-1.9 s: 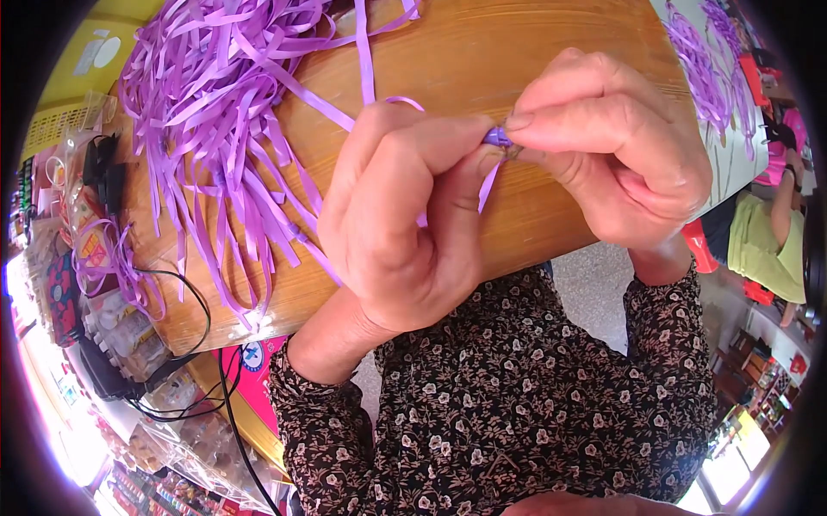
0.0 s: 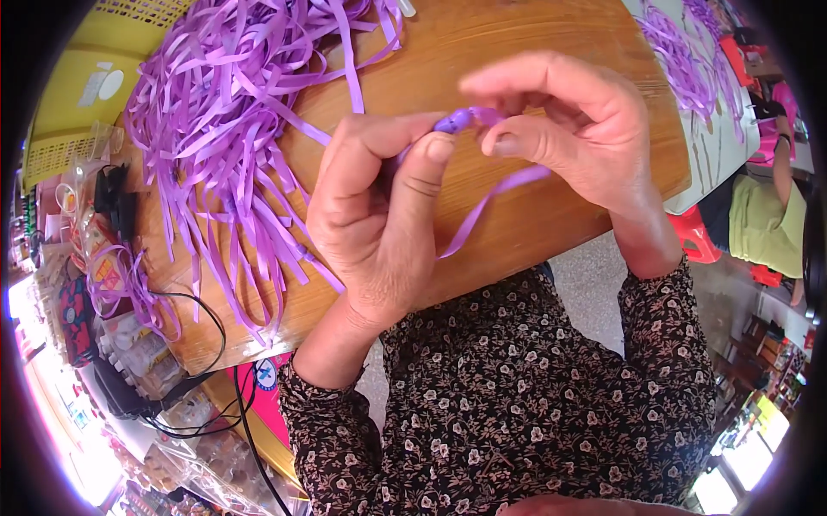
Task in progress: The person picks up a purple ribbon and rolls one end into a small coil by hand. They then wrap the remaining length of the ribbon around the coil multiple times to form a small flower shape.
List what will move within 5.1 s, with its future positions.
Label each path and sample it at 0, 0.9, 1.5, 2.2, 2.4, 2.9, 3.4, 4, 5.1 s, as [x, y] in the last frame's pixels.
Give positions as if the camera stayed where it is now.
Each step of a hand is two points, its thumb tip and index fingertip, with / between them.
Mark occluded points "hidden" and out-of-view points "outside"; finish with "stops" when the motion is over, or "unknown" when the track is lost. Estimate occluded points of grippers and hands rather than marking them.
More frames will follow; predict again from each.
purple ribbon with a small clasp: [457, 121] [466, 130] [475, 159] [464, 146] [462, 151] [460, 150] [461, 145] [462, 149] [473, 184]
left hand: [443, 144]/[438, 128] [452, 146]/[447, 136] [442, 172]/[447, 146] [457, 160]/[452, 156] [454, 161]/[451, 149] [458, 168]/[448, 145] [447, 153]/[450, 147] [455, 158]/[447, 151] [463, 188]/[458, 173]
right hand: [490, 135]/[476, 95] [489, 136]/[471, 107] [493, 170]/[489, 144] [490, 160]/[467, 108] [489, 157]/[466, 111] [484, 155]/[472, 117] [484, 150]/[473, 122] [488, 158]/[483, 138] [474, 162]/[493, 209]

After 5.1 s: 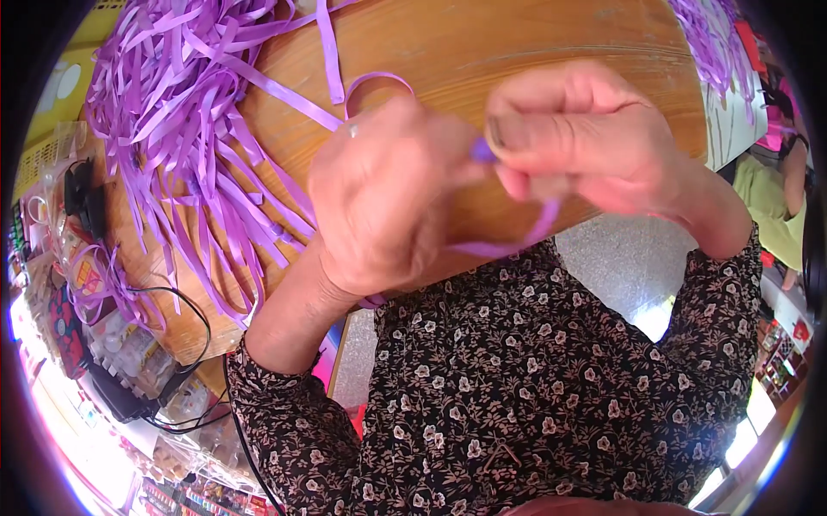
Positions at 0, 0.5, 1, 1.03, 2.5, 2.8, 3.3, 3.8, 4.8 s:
purple ribbon with a small clasp: [482, 151] [437, 89] [454, 105] [462, 106] [445, 92] [448, 74] [495, 48] [562, 26] [639, 96]
left hand: [466, 153]/[462, 137] [421, 97]/[432, 104] [448, 119]/[467, 111] [453, 123]/[470, 112] [387, 88]/[438, 89] [399, 84]/[440, 89] [406, 84]/[418, 99] [366, 77]/[366, 78] [554, 105]/[582, 35]
right hand: [486, 125]/[507, 183] [479, 117]/[446, 50] [510, 115]/[466, 61] [515, 117]/[473, 65] [502, 26]/[504, 123] [506, 18]/[510, 103] [554, 5]/[553, 81] [617, 7]/[603, 62] [674, 115]/[660, 114]

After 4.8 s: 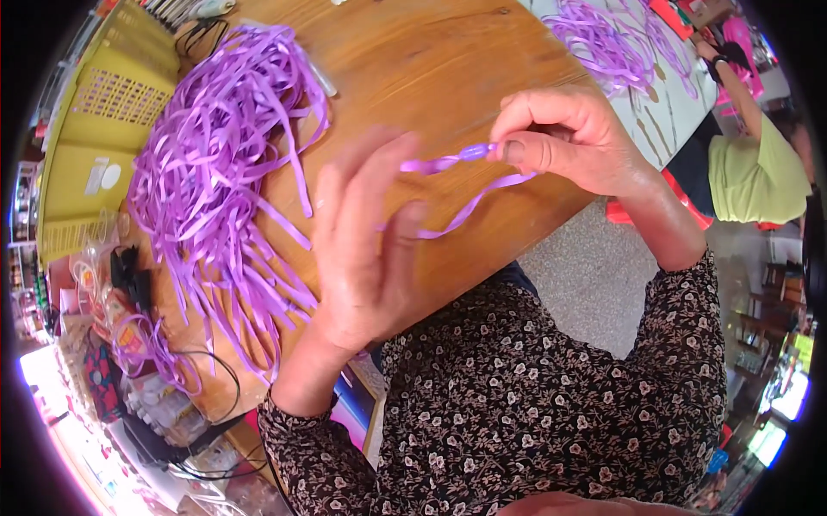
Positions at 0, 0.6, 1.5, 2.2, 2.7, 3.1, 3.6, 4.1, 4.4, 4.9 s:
purple ribbon with a small clasp: [473, 152] [432, 208] [425, 240] [401, 248] [403, 249] [404, 255] [418, 286] [422, 297] [390, 258] [389, 225]
left hand: [410, 188]/[403, 141] [421, 230]/[429, 203] [399, 247]/[420, 236] [399, 264]/[397, 242] [398, 259]/[405, 248] [397, 272]/[399, 257] [414, 292]/[402, 281] [406, 296]/[397, 283] [399, 266]/[382, 252] [385, 237]/[376, 224]
right hand: [502, 150]/[502, 154] [466, 205]/[461, 190] [449, 242]/[430, 223] [451, 246]/[404, 229] [447, 248]/[406, 227] [442, 259]/[404, 234] [442, 304]/[429, 274] [413, 277]/[438, 309] [394, 239]/[416, 279] [417, 194]/[438, 228]

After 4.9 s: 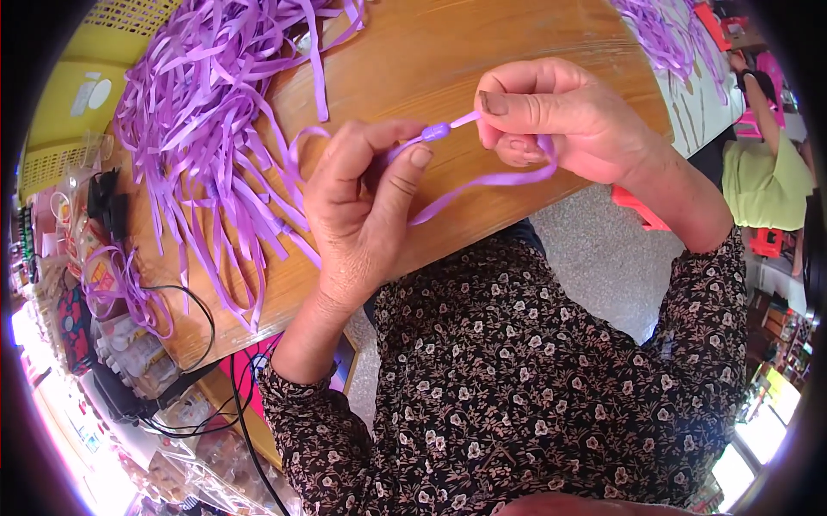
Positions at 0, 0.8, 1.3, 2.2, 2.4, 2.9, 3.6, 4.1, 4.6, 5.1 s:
purple ribbon with a small clasp: [435, 132] [687, 2] hidden hidden hidden hidden hidden hidden hidden hidden
purple ribbon with a small clasp: hidden hidden hidden outside hidden hidden [419, 62] [438, 102] [421, 79] [401, 69]
left hand: [422, 150]/[414, 132] [422, 127]/[425, 97] [447, 118]/[450, 107] [457, 95]/[454, 87] [445, 91]/[443, 87] unknown

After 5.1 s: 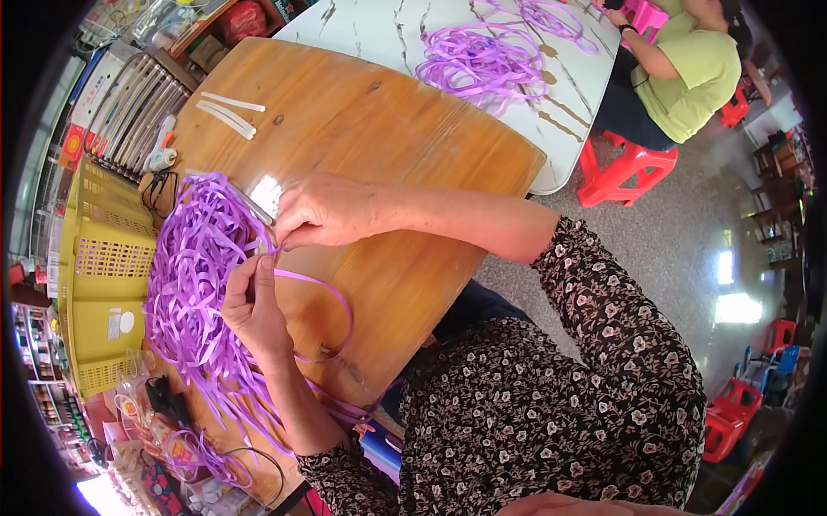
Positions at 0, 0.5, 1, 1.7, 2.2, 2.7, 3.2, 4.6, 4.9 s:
purple ribbon with a small clasp: [305, 277] [280, 246] [269, 241] [280, 250] [289, 254] [287, 250] [283, 250] stops
left hand: [263, 261]/[265, 258] [271, 256]/[267, 254] [276, 257]/[271, 249] [278, 259]/[279, 255] [289, 257]/[288, 251] [285, 256]/[285, 250] stops
right hand: [292, 250]/[285, 246] [296, 240]/[278, 241] [291, 249]/[266, 240] [294, 251]/[280, 241] [304, 235]/[285, 239] [296, 240]/[271, 233] [295, 241]/[294, 239] [301, 248]/[293, 248] [289, 257]/[280, 249]

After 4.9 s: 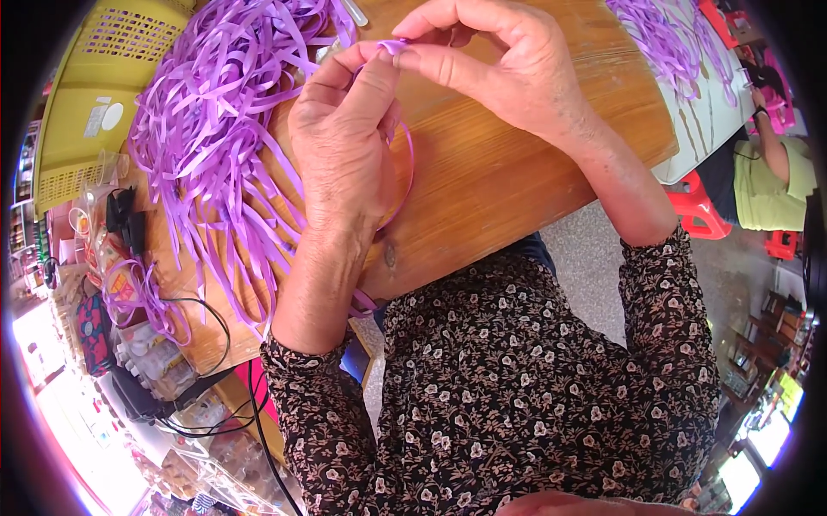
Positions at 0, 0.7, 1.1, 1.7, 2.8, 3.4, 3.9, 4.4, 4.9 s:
purple ribbon with a small clasp: [392, 46] [387, 46] [408, 47] [416, 51] [409, 56] [413, 56] [409, 53] [405, 51] [413, 50]
left hand: [386, 53]/[388, 49] [386, 51]/[385, 47] [390, 56]/[404, 48] [399, 69]/[410, 50] [386, 63]/[395, 49] [396, 69]/[407, 53] [390, 64]/[399, 53] [388, 63]/[393, 56] [393, 63]/[404, 60]
right hand: [420, 51]/[412, 33] [419, 43]/[418, 36] [430, 39]/[424, 42] [436, 38]/[429, 39] [461, 61]/[434, 41] [437, 49]/[423, 38] [445, 53]/[432, 34] [470, 33]/[453, 16] [466, 50]/[450, 12]

